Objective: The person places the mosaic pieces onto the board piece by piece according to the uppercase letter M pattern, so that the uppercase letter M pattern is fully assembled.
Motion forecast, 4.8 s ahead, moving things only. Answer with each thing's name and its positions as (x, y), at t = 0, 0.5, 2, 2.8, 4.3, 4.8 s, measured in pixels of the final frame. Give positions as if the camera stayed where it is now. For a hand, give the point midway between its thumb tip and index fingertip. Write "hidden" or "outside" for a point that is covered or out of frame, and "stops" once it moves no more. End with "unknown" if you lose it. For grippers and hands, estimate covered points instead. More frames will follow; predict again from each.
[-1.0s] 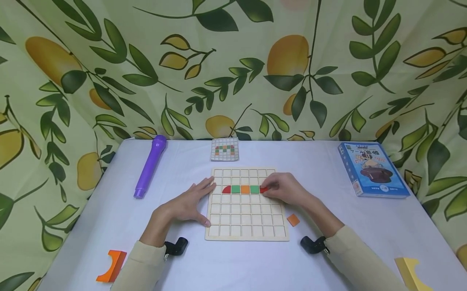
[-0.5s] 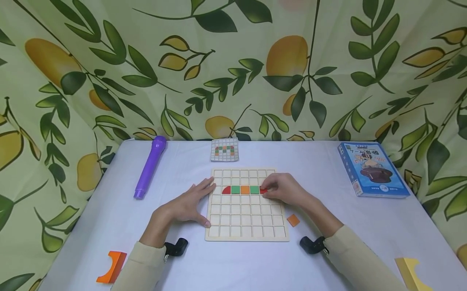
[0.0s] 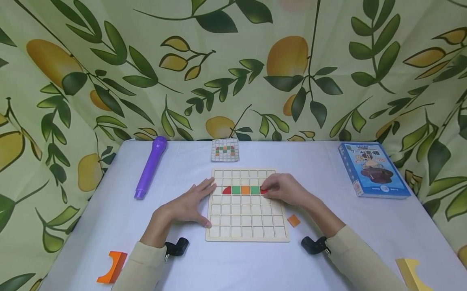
green square mosaic piece: hidden hidden (289, 200) (290, 199) (257, 198) (240, 198)
right hand: (265, 196) (268, 191) (290, 203) (290, 202) (259, 202) (241, 201)

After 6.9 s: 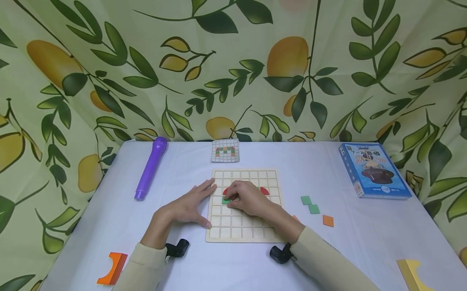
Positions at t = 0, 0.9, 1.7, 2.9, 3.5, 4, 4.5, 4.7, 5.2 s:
orange square mosaic piece: (296, 219) (296, 219) (296, 219) (296, 219) (294, 222) (296, 219) (286, 211) (280, 210) (263, 209)
right hand: (227, 206) (249, 195) (290, 209) (295, 223) (296, 224) (297, 221) (288, 215) (282, 213) (263, 213)

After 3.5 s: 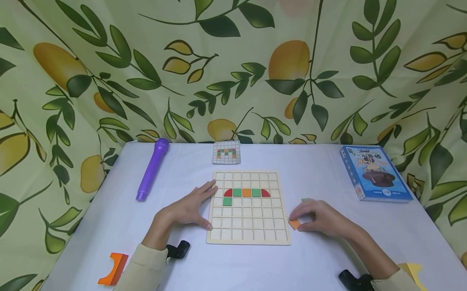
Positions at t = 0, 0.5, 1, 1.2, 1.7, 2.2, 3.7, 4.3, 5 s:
orange square mosaic piece: (295, 224) (297, 220) (287, 213) (281, 212) (264, 211) (244, 210) (227, 211) stops
right hand: (296, 226) (298, 223) (289, 217) (283, 215) (264, 215) (244, 213) (227, 217) (228, 217) (236, 215)

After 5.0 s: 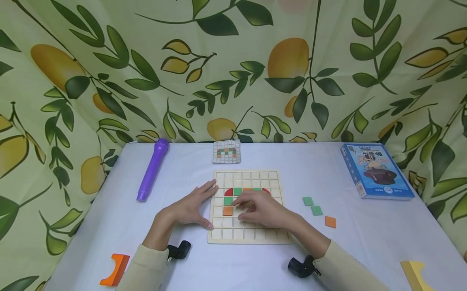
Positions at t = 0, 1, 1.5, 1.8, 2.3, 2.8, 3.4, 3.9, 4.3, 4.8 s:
green square mosaic piece: (308, 201) (308, 201) (308, 201) (308, 201) (309, 201) (310, 202) (308, 200) (292, 198) (271, 201) (255, 201)
right hand: (237, 215) (295, 200) (311, 201) (311, 204) (310, 205) (312, 206) (310, 202) (293, 201) (273, 204) (256, 205)

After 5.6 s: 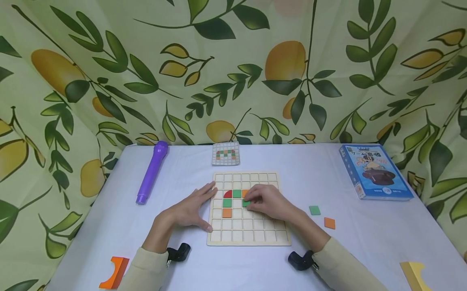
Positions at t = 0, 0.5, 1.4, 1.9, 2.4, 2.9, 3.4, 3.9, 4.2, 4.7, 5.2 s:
green square mosaic piece: (314, 210) (314, 210) (314, 210) (314, 210) (314, 210) (314, 210) (314, 210) (315, 211) (314, 210) (307, 203) (291, 204)
right hand: (247, 207) (247, 209) (248, 209) (263, 206) (296, 202) (313, 208) (314, 214) (315, 214) (314, 213) (308, 206) (292, 209)

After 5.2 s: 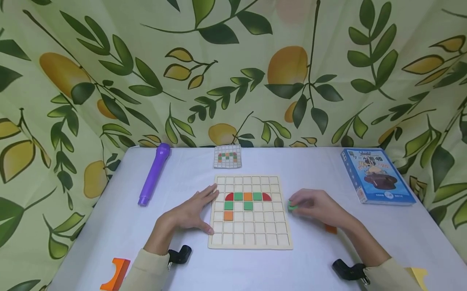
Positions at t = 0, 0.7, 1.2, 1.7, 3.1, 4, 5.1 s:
green square mosaic piece: (293, 207) (272, 206) (269, 206) stops
right hand: (294, 212) (274, 211) (271, 210) (270, 211) (273, 209) (313, 211) (330, 231)

